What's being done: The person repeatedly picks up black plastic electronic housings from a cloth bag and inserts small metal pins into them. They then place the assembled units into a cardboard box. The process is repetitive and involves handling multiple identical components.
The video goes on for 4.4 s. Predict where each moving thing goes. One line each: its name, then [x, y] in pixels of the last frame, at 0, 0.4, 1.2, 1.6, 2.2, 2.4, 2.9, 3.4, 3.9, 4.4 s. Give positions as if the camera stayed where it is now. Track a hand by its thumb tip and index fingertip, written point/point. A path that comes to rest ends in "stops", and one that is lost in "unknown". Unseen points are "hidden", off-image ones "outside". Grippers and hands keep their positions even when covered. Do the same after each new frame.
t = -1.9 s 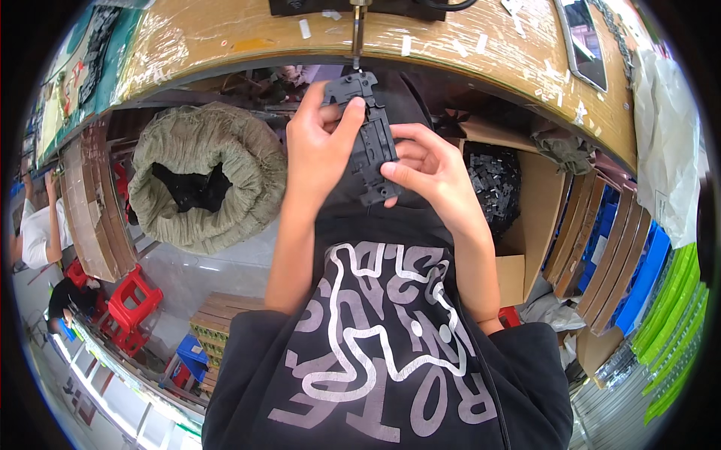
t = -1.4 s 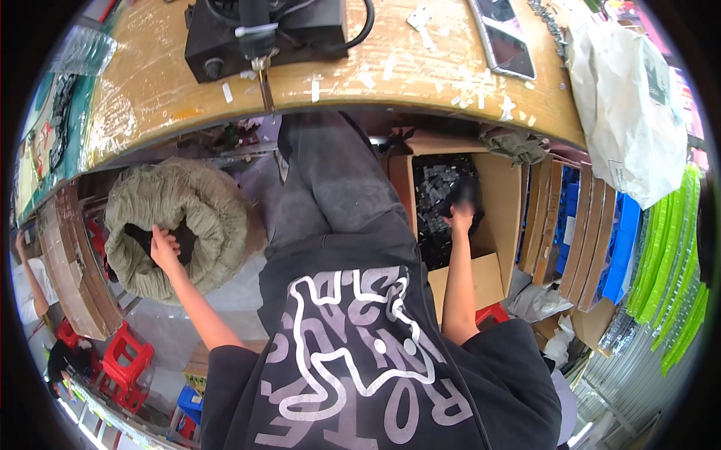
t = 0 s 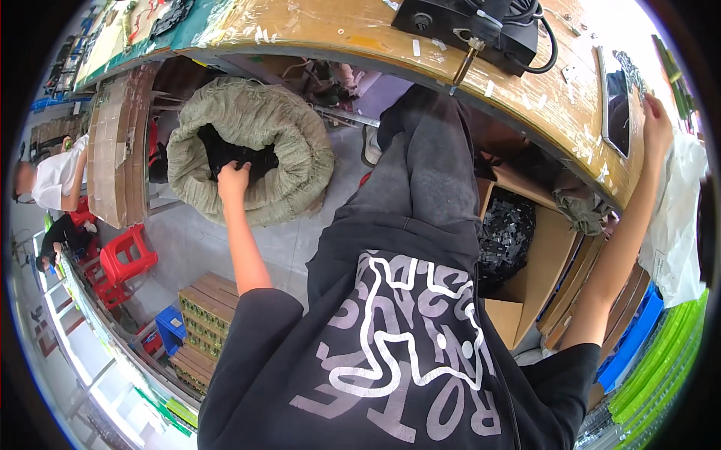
black plastic housing: hidden [228, 177] [425, 188] [418, 181] [418, 203] [419, 208] [412, 220] [412, 234] [425, 177] [429, 160]
small metal pin: hidden hidden [501, 202] [493, 197] [490, 198] [489, 200] [485, 209] hidden hidden hidden
left hand: [247, 164]/[236, 162] [232, 183]/[227, 179] [454, 207]/[463, 197] [444, 187]/[449, 163] [449, 211]/[436, 180] [448, 218]/[438, 189] [444, 231]/[437, 200] [440, 190]/[454, 212] [429, 148]/[433, 133] [435, 122]/[435, 111]
right hand: [647, 100]/[647, 93] [652, 177]/[659, 171] [499, 208]/[511, 198] [488, 209]/[505, 198] [485, 208]/[501, 202] [484, 209]/[501, 206] [481, 215]/[491, 198] [476, 219]/[480, 206] [464, 187]/[464, 155] [449, 195]/[449, 166]

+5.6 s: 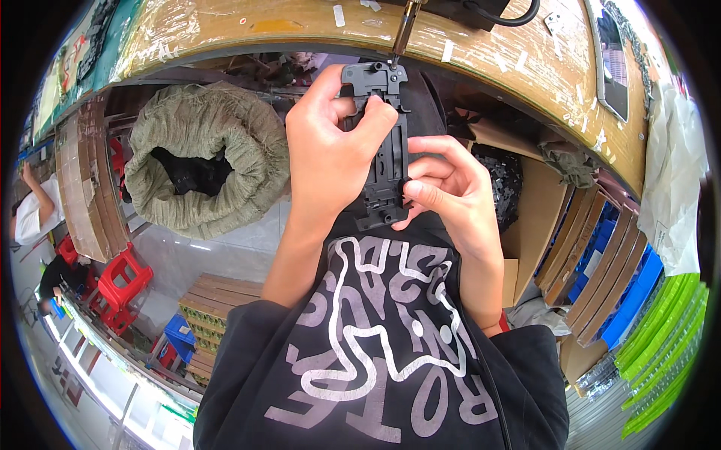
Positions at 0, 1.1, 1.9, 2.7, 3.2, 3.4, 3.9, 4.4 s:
black plastic housing: [381, 146] [385, 139] [384, 141] [383, 141] [384, 164] [391, 172] hidden hidden
left hand: [384, 103]/[379, 87] [384, 96]/[381, 76] [382, 97]/[379, 74] [380, 93]/[379, 76] [381, 122]/[390, 107] [393, 133]/[396, 117] [210, 155]/[209, 158] [220, 149]/[189, 152]
right hand: [410, 184]/[406, 147] [413, 178]/[409, 141] [413, 183]/[411, 143] [411, 180]/[410, 141] [408, 198]/[405, 167] [413, 198]/[413, 176] [502, 202]/[505, 200] [642, 151]/[642, 139]

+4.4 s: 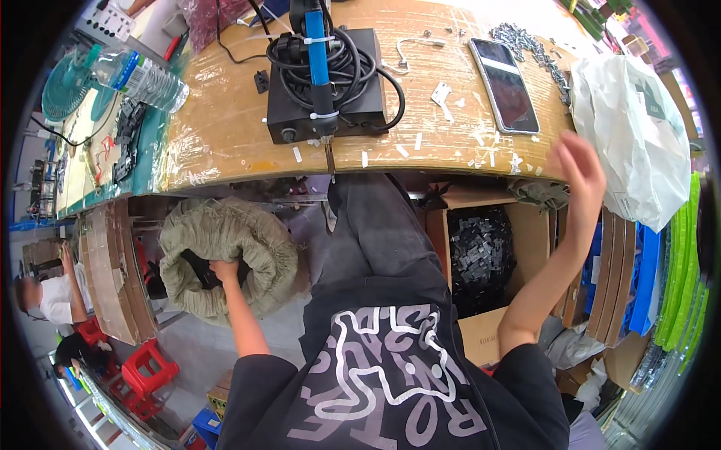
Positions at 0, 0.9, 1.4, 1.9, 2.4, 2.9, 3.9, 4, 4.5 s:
black plastic housing: hidden [196, 275] [314, 253] [364, 264] [333, 254] [333, 265] [338, 284] [337, 285] [349, 281]
small metal pin: hidden hidden [420, 226] [400, 247] [395, 248] [396, 249] hidden hidden hidden
left hand: [236, 253]/[210, 255] [187, 277]/[178, 276] [318, 248]/[337, 224] [364, 254]/[375, 234] [334, 257]/[317, 224] [335, 269]/[310, 239] [347, 293]/[316, 271] [347, 296]/[315, 277] [356, 287]/[339, 233]
right hand: [562, 146]/[561, 135] [558, 93]/[560, 87] [424, 232]/[425, 222] [403, 255]/[407, 244] [401, 255]/[406, 246] [401, 255]/[407, 248] [398, 257]/[394, 244] [398, 259]/[395, 246] [410, 254]/[414, 244]

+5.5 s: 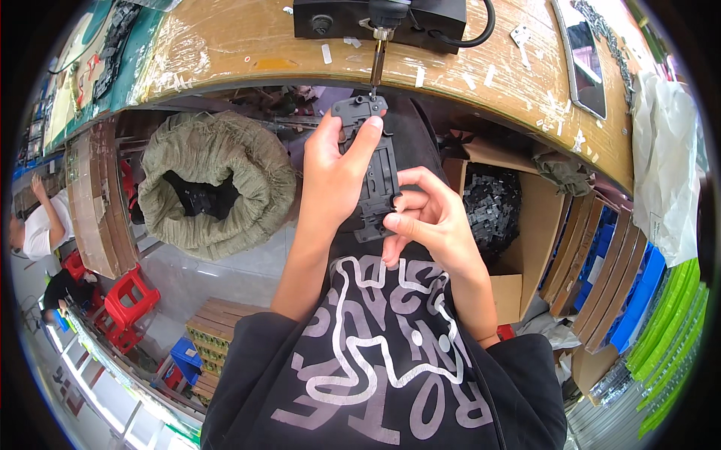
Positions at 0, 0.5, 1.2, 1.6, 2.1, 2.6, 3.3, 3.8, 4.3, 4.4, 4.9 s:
black plastic housing: [371, 169] [370, 172] [373, 172] [370, 166] [372, 165] [374, 163] [371, 162] [373, 169] [459, 161] [489, 186] hidden
right hand: [390, 220]/[393, 186] [390, 225]/[394, 187] [392, 224]/[395, 185] [390, 214]/[392, 179] [393, 213]/[393, 178] [395, 210]/[392, 177] [394, 211]/[393, 178] [394, 218]/[394, 185] [462, 179]/[467, 170] [483, 191]/[490, 189] [574, 198]/[582, 199]

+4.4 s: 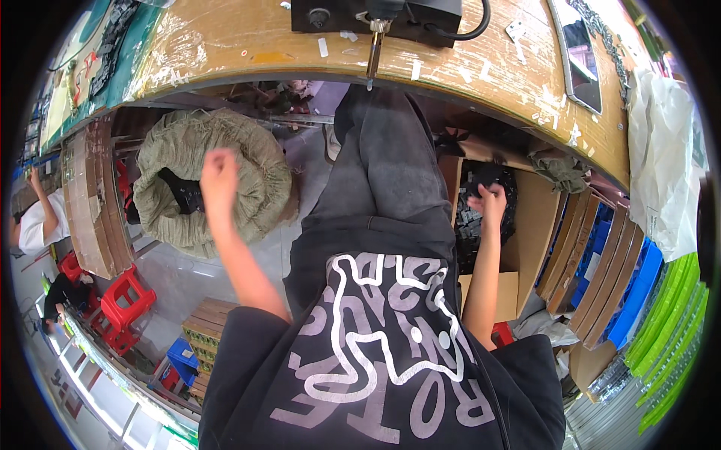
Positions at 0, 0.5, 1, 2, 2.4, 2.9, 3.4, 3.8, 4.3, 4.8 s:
black plastic housing: hidden hidden hidden [281, 184] [375, 194] [361, 187] [360, 220] [364, 234] [348, 236] [357, 180]
small metal pin: hidden hidden hidden [549, 158] [479, 184] [439, 206] [442, 199] [440, 199] hidden hidden
left hand: [233, 155]/[232, 158] [224, 183]/[195, 180] [216, 170]/[199, 172] [272, 172]/[300, 155] [356, 181]/[394, 182] [382, 203]/[374, 159] [389, 239]/[380, 192] [397, 251]/[386, 179] [369, 192]/[403, 183] [353, 137]/[351, 120]
right hand: [478, 187]/[485, 186] [570, 192]/[577, 193] [588, 36]/[591, 34] [565, 163]/[575, 155] [476, 196]/[491, 181] [441, 213]/[455, 204] [443, 208]/[456, 201] [442, 203]/[445, 187] [408, 195]/[408, 185] [396, 171]/[391, 149]

